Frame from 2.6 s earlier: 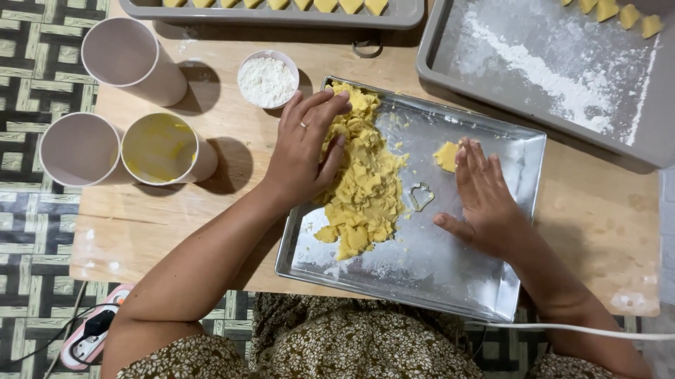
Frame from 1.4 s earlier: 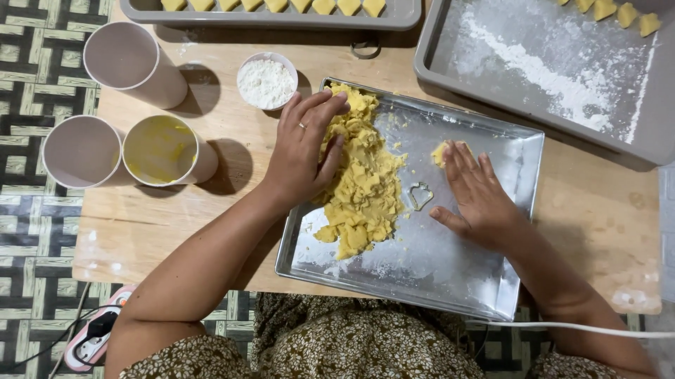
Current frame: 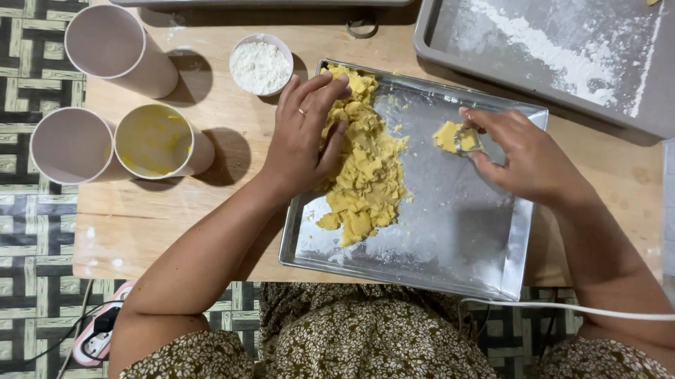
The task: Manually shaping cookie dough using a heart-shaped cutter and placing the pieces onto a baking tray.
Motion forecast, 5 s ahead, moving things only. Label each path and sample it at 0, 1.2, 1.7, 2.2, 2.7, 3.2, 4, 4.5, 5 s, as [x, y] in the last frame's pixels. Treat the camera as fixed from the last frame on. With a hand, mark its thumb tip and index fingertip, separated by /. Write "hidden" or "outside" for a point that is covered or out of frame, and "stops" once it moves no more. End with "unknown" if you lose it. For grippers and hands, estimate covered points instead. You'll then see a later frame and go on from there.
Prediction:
right hand: [473, 155]/[463, 114] [456, 156]/[450, 103] [462, 150]/[461, 97] [459, 151]/[456, 97] [459, 153]/[461, 94] [459, 150]/[453, 95] [470, 149]/[467, 88] [457, 160]/[461, 102] [478, 142]/[462, 102]

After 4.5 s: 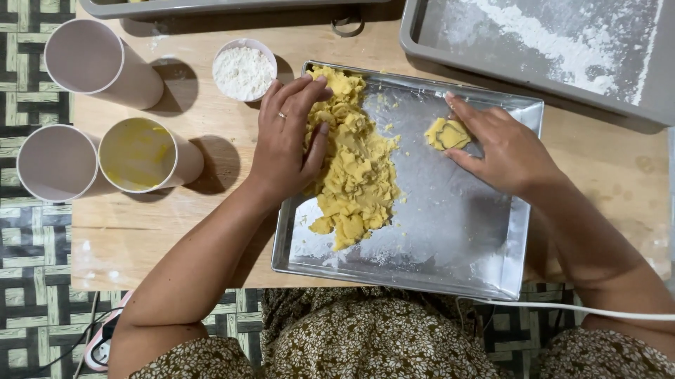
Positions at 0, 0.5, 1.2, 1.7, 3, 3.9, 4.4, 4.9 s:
right hand: [451, 157]/[452, 98] [472, 138]/[453, 98] [468, 131]/[452, 111] [445, 119]/[428, 111] [443, 142]/[407, 120] [449, 146]/[409, 112] [471, 157]/[438, 124] [471, 166]/[443, 132]

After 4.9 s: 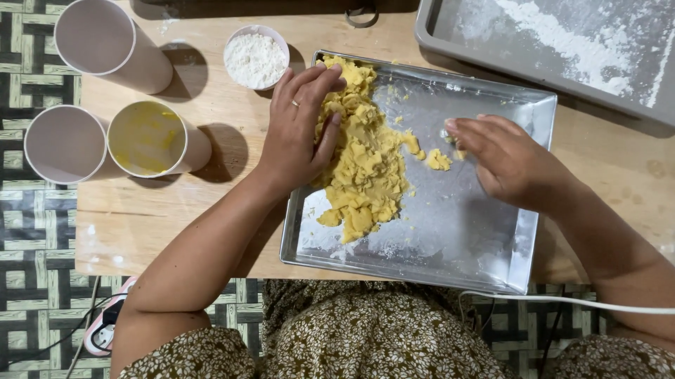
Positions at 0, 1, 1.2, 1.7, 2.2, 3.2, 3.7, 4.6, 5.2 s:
heart-shaped metal cookie cutter: [450, 135] [461, 130] [461, 130] [461, 130] [461, 130] [460, 147] [438, 193] [449, 162] [459, 135]
small flattened piece of yellow dough: [458, 133] [461, 130] [461, 130] [461, 130] [461, 130] [455, 143] [437, 193] [448, 162] [458, 135]
yellow dough scraps: [438, 160] [437, 159] [415, 173] hidden hidden hidden hidden hidden hidden
left hand: [335, 114]/[337, 73] [336, 115]/[337, 74] [336, 115]/[337, 73] [313, 108]/[319, 62] [316, 107]/[323, 64] [301, 123]/[330, 62] [298, 126]/[323, 55] [461, 135]/[484, 95] [466, 150]/[486, 98]
right hand: [481, 163]/[454, 128] [446, 180]/[437, 157] [427, 180]/[419, 169] [420, 143]/[409, 131] [413, 148]/[370, 131] [452, 153]/[445, 128] [441, 198]/[424, 180] [456, 133]/[463, 85] [465, 134]/[470, 90]

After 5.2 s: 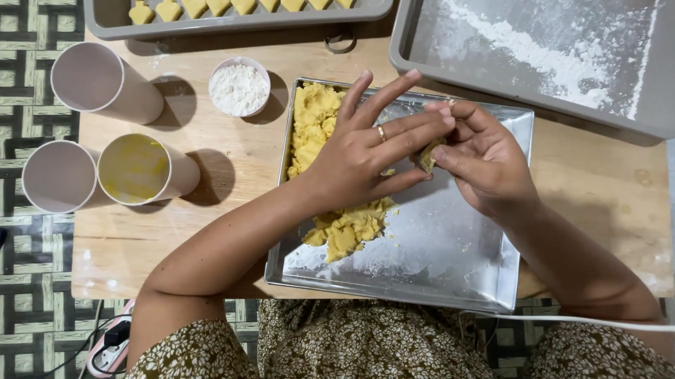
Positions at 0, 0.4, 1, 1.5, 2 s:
small flattened piece of yellow dough: [429, 156] [430, 155] [426, 163] [426, 162] [423, 141]
left hand: [435, 171]/[447, 122] [431, 160]/[438, 129] [435, 163]/[441, 131] [434, 164]/[442, 132] [432, 154]/[446, 136]

